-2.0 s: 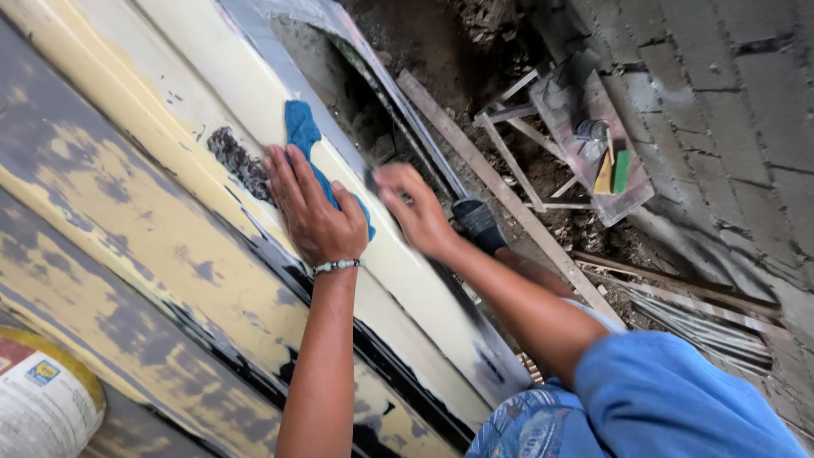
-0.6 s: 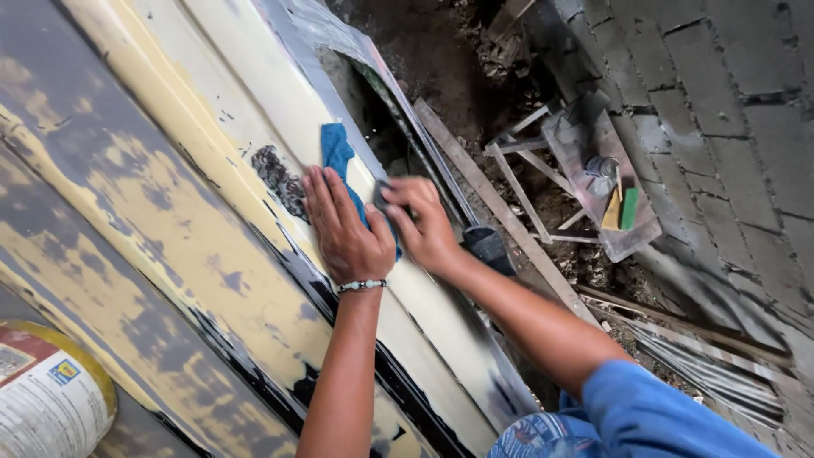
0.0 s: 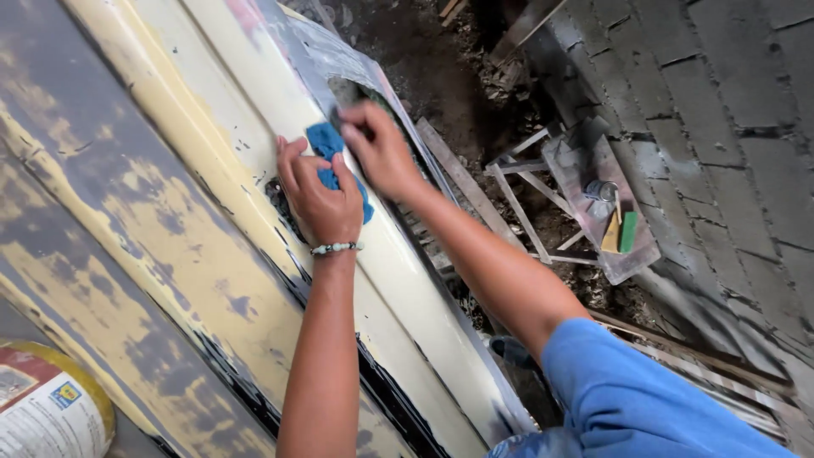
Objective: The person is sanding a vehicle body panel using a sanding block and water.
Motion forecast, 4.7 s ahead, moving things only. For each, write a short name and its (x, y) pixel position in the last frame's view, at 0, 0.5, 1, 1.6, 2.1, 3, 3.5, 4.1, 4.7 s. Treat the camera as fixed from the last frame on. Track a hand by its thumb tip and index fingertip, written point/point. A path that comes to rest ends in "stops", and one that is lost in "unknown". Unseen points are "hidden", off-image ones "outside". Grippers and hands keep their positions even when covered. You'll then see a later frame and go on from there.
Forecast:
blue cloth: (334, 163) (312, 124) (298, 107) (286, 82) (282, 83) (279, 74) (279, 70) (290, 94) (298, 108)
dark sanding block: (337, 117) (324, 97) (309, 73) outside (268, 19) outside outside (263, 20) (259, 11)
left hand: (336, 154)/(325, 165) (325, 112)/(315, 107) (303, 107)/(268, 74) (295, 94)/(246, 53) (294, 92)/(237, 48) (304, 99)/(252, 54) (304, 105)/(249, 60) (295, 101)/(243, 59) (296, 103)/(242, 59)
right hand: (345, 132)/(345, 119) (326, 113)/(323, 98) (316, 88)/(314, 73) (262, 5)/outside (285, 39)/(272, 22) outside outside (274, 29)/(269, 13) (270, 25)/(266, 8)

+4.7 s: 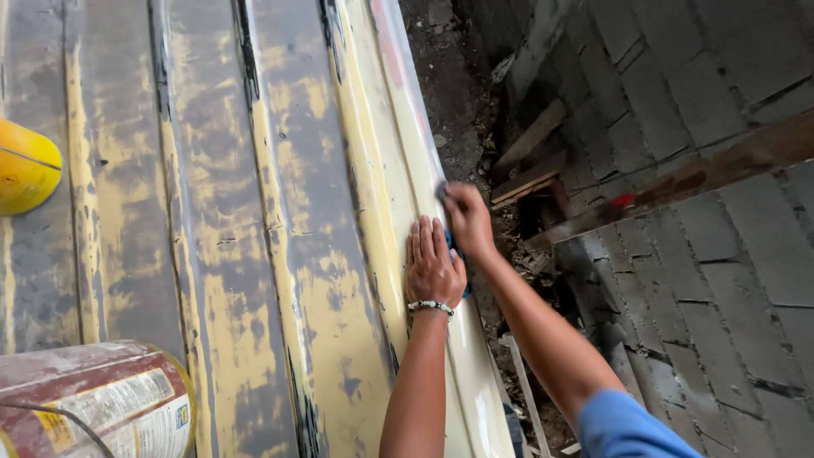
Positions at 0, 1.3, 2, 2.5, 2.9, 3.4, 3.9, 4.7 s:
blue cloth: (454, 254) (455, 246) (484, 377) stops
dark sanding block: (444, 192) (477, 287) (480, 325) (492, 353) (497, 372) (507, 408) (496, 366) (503, 386)
left hand: (452, 251)/(434, 217) (455, 250)/(452, 226) (493, 372)/(479, 364) (481, 369)/(488, 350) (493, 364)/(485, 362) (488, 365)/(486, 359) (485, 363)/(484, 345) (484, 367)/(483, 345)
right hand: (447, 201)/(449, 192) (480, 299)/(480, 288) (483, 345)/(483, 334) (494, 372)/(493, 359) (500, 388)/(498, 376) (510, 418)/(507, 406) (500, 380)/(499, 367) (503, 401)/(504, 391)

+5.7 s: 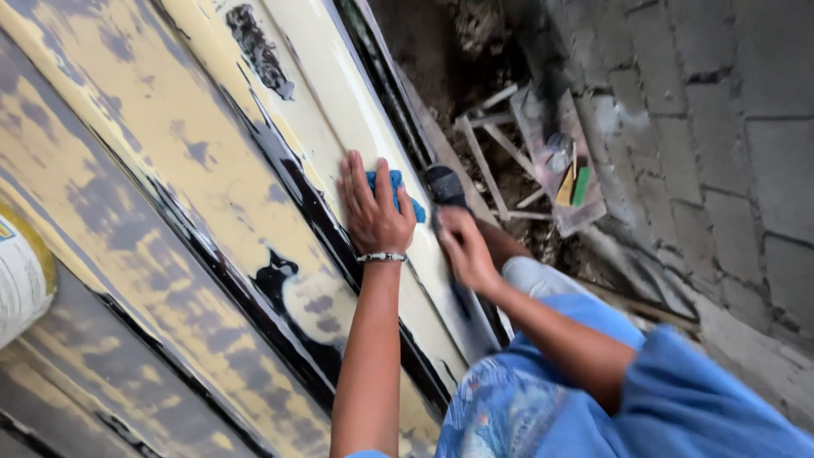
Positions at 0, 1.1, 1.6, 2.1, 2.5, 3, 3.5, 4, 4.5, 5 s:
blue cloth: (396, 191) (393, 185) (395, 189) (393, 189) (394, 189) (399, 191) (398, 196) (424, 235) stops
dark sanding block: (438, 219) (446, 227) (464, 285) (446, 236) (431, 219) (432, 198) (457, 254) (451, 236) (435, 203) (460, 253)
left hand: (399, 179)/(381, 152) (398, 180)/(381, 155) (396, 178)/(380, 154) (397, 180)/(380, 155) (399, 181)/(381, 156) (399, 182)/(382, 157) (399, 183)/(381, 159) (426, 230)/(411, 206) (422, 230)/(416, 209) (427, 232)/(420, 209)
right hand: (441, 233)/(441, 222) (452, 251)/(452, 241) (470, 295)/(468, 287) (448, 250)/(449, 242) (433, 233)/(434, 223) (438, 212)/(438, 203) (456, 253)/(454, 244) (455, 253)/(454, 244) (436, 214)/(434, 205) (461, 257)/(460, 249)

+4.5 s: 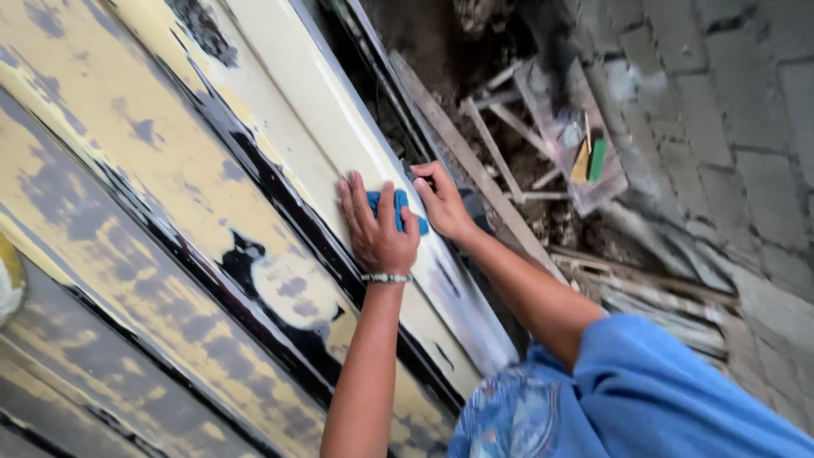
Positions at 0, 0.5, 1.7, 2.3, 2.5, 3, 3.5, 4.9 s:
dark sanding block: (415, 174) (446, 226) (413, 184) (397, 184) (372, 134) (376, 146) (390, 180) (358, 118)
left hand: (393, 200)/(383, 176) (398, 201)/(387, 176) (396, 204)/(377, 177) (397, 206)/(366, 177) (397, 209)/(367, 178) (393, 210)/(364, 179) (394, 204)/(364, 175) (397, 217)/(369, 186)
right hand: (417, 186)/(415, 177) (447, 231)/(446, 223) (420, 202)/(416, 185) (413, 198)/(401, 181) (388, 153)/(379, 136) (393, 161)/(381, 144) (406, 189)/(394, 177) (372, 129)/(364, 113)

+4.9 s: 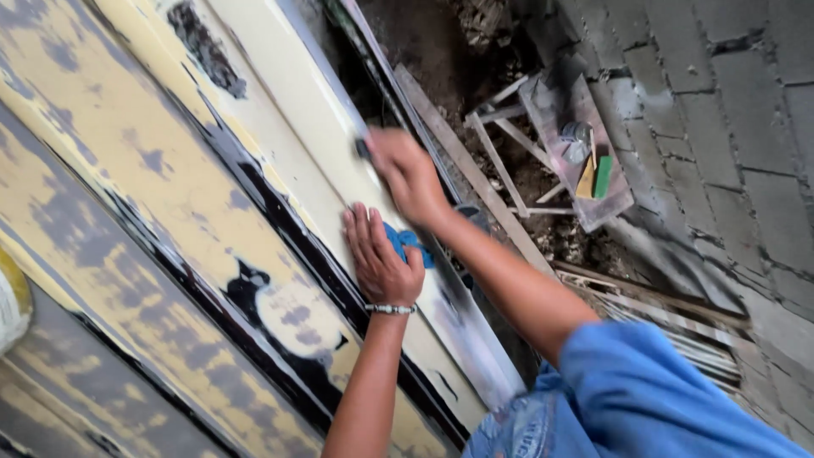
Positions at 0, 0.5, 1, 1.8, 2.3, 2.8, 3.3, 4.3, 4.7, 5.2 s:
blue cloth: (404, 244) (409, 247) (411, 242) (406, 241) (408, 244) (383, 236) (400, 248) hidden hidden hidden
dark sanding block: (364, 148) (411, 220) (407, 201) (404, 183) (397, 165) (395, 217) (403, 223) (379, 209) (362, 200) (293, 156)
left hand: (402, 247)/(374, 216) (401, 240)/(374, 209) (400, 240)/(374, 208) (404, 240)/(393, 208) (404, 239)/(390, 209) (414, 234)/(396, 209) (397, 233)/(386, 219) (377, 234)/(346, 218) (376, 234)/(345, 216) (384, 242)/(355, 223)
right hand: (377, 159)/(369, 142) (423, 235)/(414, 217) (419, 212)/(412, 199) (412, 195)/(405, 179) (403, 183)/(397, 166) (413, 242)/(403, 220) (405, 157)/(375, 138) (368, 201)/(356, 184) (366, 190)/(362, 179) (275, 164)/(277, 141)

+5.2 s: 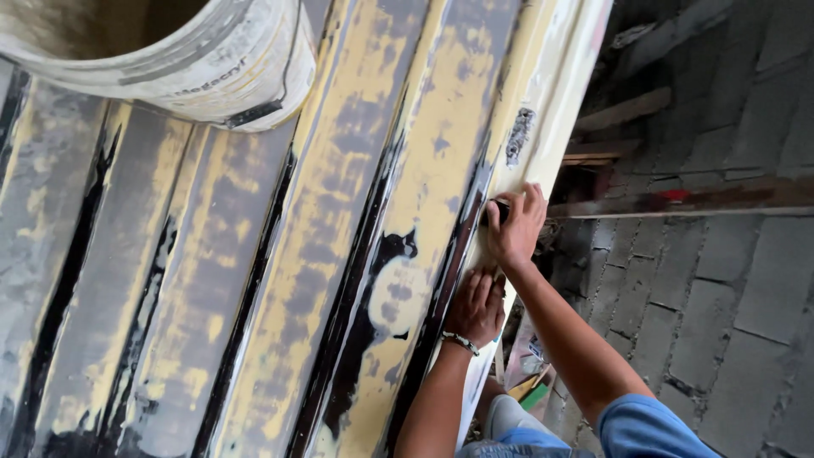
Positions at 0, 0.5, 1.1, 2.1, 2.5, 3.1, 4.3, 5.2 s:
blue cloth: hidden hidden hidden hidden (360, 353) (364, 353) (359, 354) (342, 374)
dark sanding block: (500, 211) (486, 214) (487, 215) (486, 212) (486, 215) (348, 318) (347, 299) (269, 68)
large white bucket with label: (172, 53) (172, 53) (172, 53) (172, 53) (172, 53) (172, 53) (172, 53) outside
left hand: (499, 301)/(498, 275) (500, 303)/(499, 278) (501, 304)/(500, 286) (417, 307)/(416, 294) (365, 349)/(335, 328) (377, 354)/(344, 335) (354, 344)/(320, 326) (331, 367)/(312, 362)
right hand: (487, 205)/(500, 197) (469, 220)/(491, 190) (473, 214)/(493, 192) (470, 214)/(490, 198) (475, 217)/(493, 199) (345, 330)/(339, 314) (340, 307)/(336, 296) outside/(209, 7)

